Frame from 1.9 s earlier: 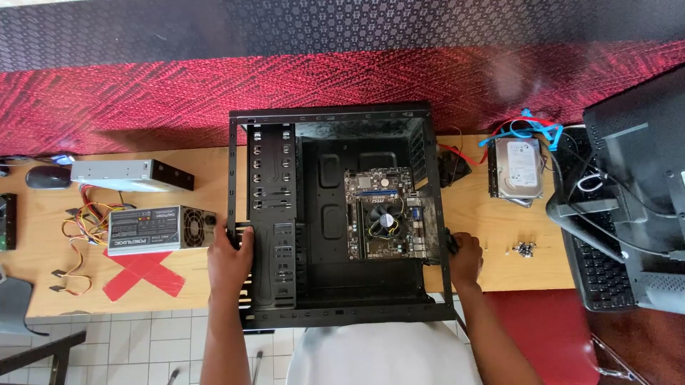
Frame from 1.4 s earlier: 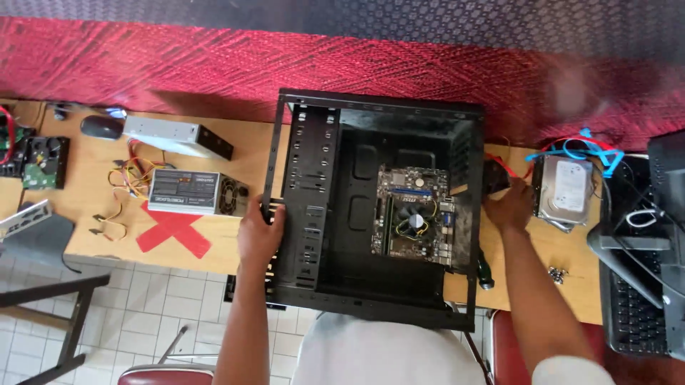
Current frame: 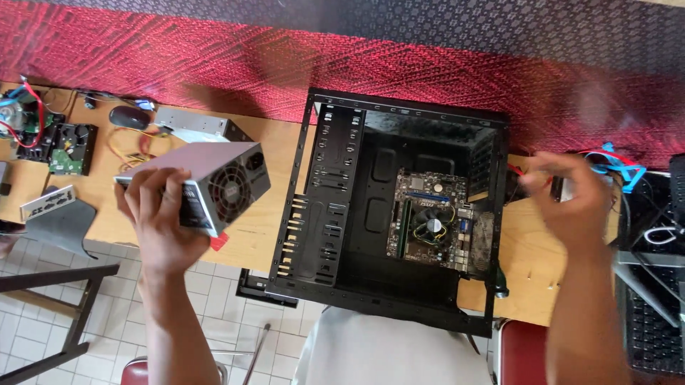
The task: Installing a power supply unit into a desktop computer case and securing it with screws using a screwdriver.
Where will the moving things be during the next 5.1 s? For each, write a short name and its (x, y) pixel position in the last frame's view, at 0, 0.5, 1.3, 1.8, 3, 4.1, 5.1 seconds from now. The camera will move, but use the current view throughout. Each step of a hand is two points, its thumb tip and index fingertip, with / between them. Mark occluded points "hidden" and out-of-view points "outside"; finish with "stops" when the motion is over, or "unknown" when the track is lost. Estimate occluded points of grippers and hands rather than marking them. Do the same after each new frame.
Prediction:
grey power supply unit with cables: (198, 184) (256, 202) (384, 205) (454, 239) (601, 278) (509, 236) (453, 258)
left hand: (206, 219)/(189, 177) (266, 255)/(270, 222) (267, 208)/(279, 194) (198, 132)/(259, 114) (382, 169)/(409, 205) (361, 131)/(372, 136) (386, 202)/(386, 197)
right hand: (527, 173)/(542, 156) (310, 235)/(294, 213) (400, 243)/(426, 196) (497, 274)/(483, 248) outside (525, 288)/(565, 218) (463, 307)/(497, 241)

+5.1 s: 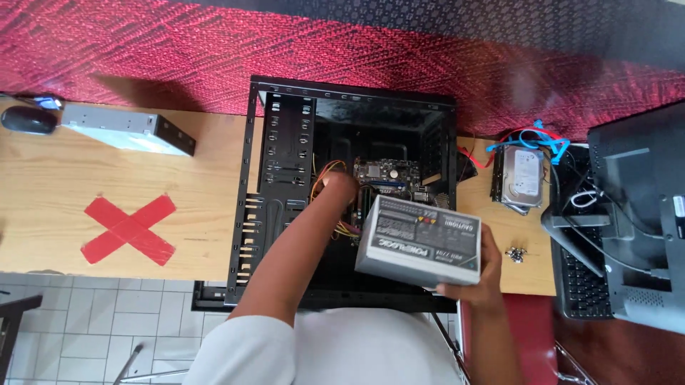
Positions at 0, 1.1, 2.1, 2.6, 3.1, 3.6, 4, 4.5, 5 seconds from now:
grey power supply unit with cables: (420, 242) (415, 249) (417, 245) (419, 247) (426, 240) (422, 244) (421, 246) (406, 252) (398, 261)
left hand: (348, 192)/(347, 187) (336, 164)/(354, 160) (354, 160)/(347, 164) (343, 186)/(324, 179) (365, 177)/(365, 148) (369, 171)/(350, 130) (361, 152)/(334, 137) (360, 175)/(338, 140) (367, 191)/(374, 189)
right hand: (436, 289)/(461, 221) (433, 292)/(464, 241) (432, 286)/(465, 228) (432, 292)/(465, 236) (435, 283)/(469, 235) (434, 286)/(465, 237) (431, 285)/(464, 236) (428, 285)/(453, 233) (427, 287)/(452, 236)

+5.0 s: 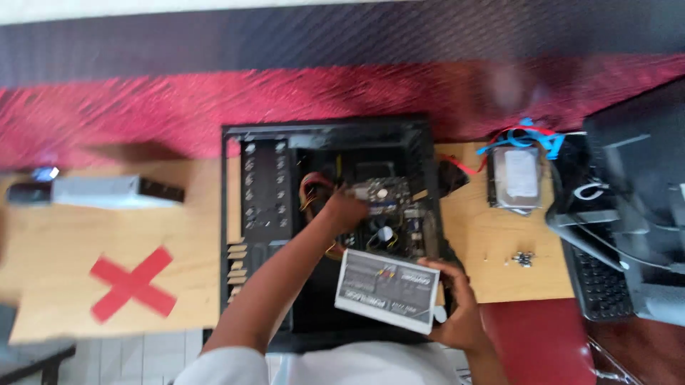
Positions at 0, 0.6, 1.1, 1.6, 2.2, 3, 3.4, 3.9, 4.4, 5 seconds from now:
grey power supply unit with cables: (387, 290) (375, 292) (373, 283) (375, 277) (392, 286) (392, 301) (390, 308) (385, 303) stops
left hand: (353, 215)/(361, 212) (319, 179)/(320, 180) (379, 206)/(361, 187) (347, 310)/(363, 251) (368, 325)/(376, 258) (359, 278)/(359, 252) (362, 276)/(354, 288) (347, 312)/(358, 274) (352, 319)/(355, 272) (355, 311)/(357, 278)
right hand: (410, 324)/(431, 265) (406, 317)/(426, 260) (403, 314)/(416, 251) (472, 287)/(457, 232) (492, 304)/(496, 288) (424, 327)/(398, 267) (422, 329)/(397, 273) (418, 325)/(384, 270) (410, 318)/(383, 271) (402, 294)/(390, 275)

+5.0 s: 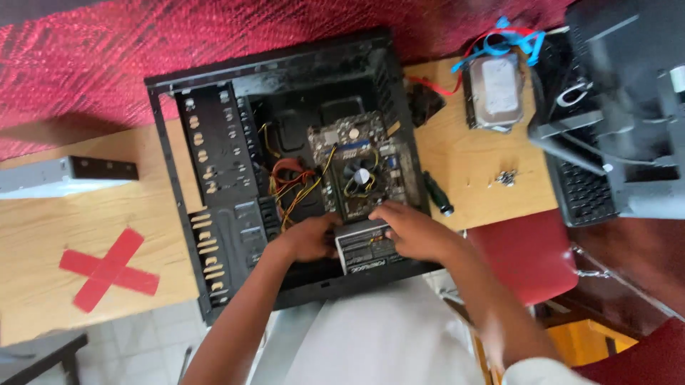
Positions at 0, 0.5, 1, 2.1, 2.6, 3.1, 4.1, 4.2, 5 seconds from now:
grey power supply unit with cables: (370, 247) (377, 243) (386, 240) stops
screwdriver with green-black handle: (435, 190) (435, 190) (435, 190) (435, 190) (435, 190) (435, 190) (435, 187) (442, 201) (487, 174)
left hand: (342, 257)/(341, 225) (371, 250)/(345, 224) (380, 252)/(360, 227) unknown
right hand: (385, 233)/(371, 216) (429, 225)/(420, 224) (445, 218)/(420, 234) unknown

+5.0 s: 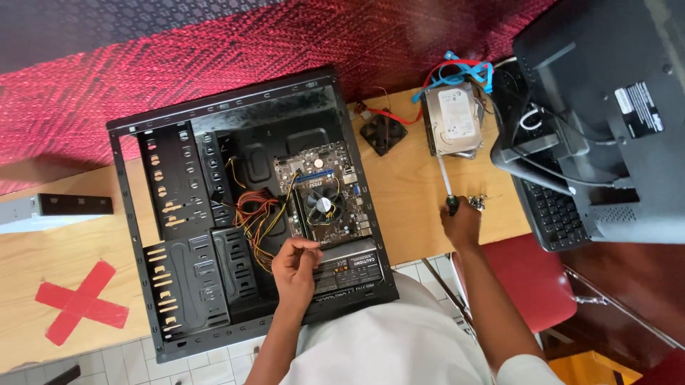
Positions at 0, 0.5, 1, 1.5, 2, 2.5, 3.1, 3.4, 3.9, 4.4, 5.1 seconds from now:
screwdriver with green-black handle: (451, 199) (450, 200) (483, 191) (467, 208) (414, 251) (382, 274) (473, 201) (465, 196) (400, 257) (471, 201) (486, 202)
left hand: (308, 249)/(318, 248) (310, 247)/(317, 246) (306, 247)/(315, 247) (308, 249)/(317, 248) (386, 270)/(394, 259) (323, 279)/(316, 270) (318, 263)/(317, 256) (318, 262)/(317, 255) (364, 280)/(341, 245) (329, 273)/(292, 239) (317, 267)/(315, 246)
right hand: (445, 207)/(453, 206) (444, 207)/(454, 207) (471, 196)/(479, 198) (446, 219)/(457, 218) (392, 255)/(412, 250) (395, 275)/(391, 264) (472, 211)/(481, 206) (465, 203)/(474, 200) (374, 278)/(394, 264) (451, 207)/(462, 209) (463, 216)/(475, 211)

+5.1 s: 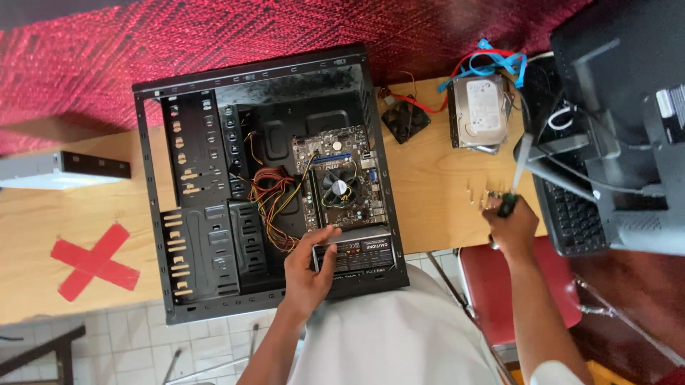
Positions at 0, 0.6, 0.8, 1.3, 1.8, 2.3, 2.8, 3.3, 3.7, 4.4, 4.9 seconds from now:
screwdriver with green-black handle: (508, 200) (413, 235) (404, 235) (402, 263) (406, 262) (410, 266) (473, 233) (442, 250) (423, 182) (415, 175) (390, 158)
open black computer case: (269, 183) (269, 183) (269, 183) (269, 183) (269, 183) (269, 183) (269, 183) (269, 183) (276, 180) (283, 200) (265, 213)
small metal screw: hidden hidden (358, 252) (331, 253) (329, 256) (357, 243) (485, 171) (463, 189) (437, 115) (437, 104) (393, 80)
left hand: (331, 247)/(331, 226) (368, 266)/(378, 255) (355, 259)/(357, 251) (319, 256)/(317, 247) (332, 265)/(326, 256) (335, 262)/(325, 229) (346, 271)/(320, 234) (346, 258)/(338, 236) (344, 258)/(331, 233) (172, 243)/(169, 244) (168, 280)/(170, 281)
right hand: (479, 214)/(492, 211) (382, 266)/(402, 255) (385, 257)/(393, 251) (403, 277)/(398, 254) (409, 273)/(408, 251) (415, 275)/(409, 257) (445, 250)/(453, 242) (405, 270)/(427, 261) (386, 199)/(410, 194) (377, 197)/(401, 188) (362, 185)/(382, 172)

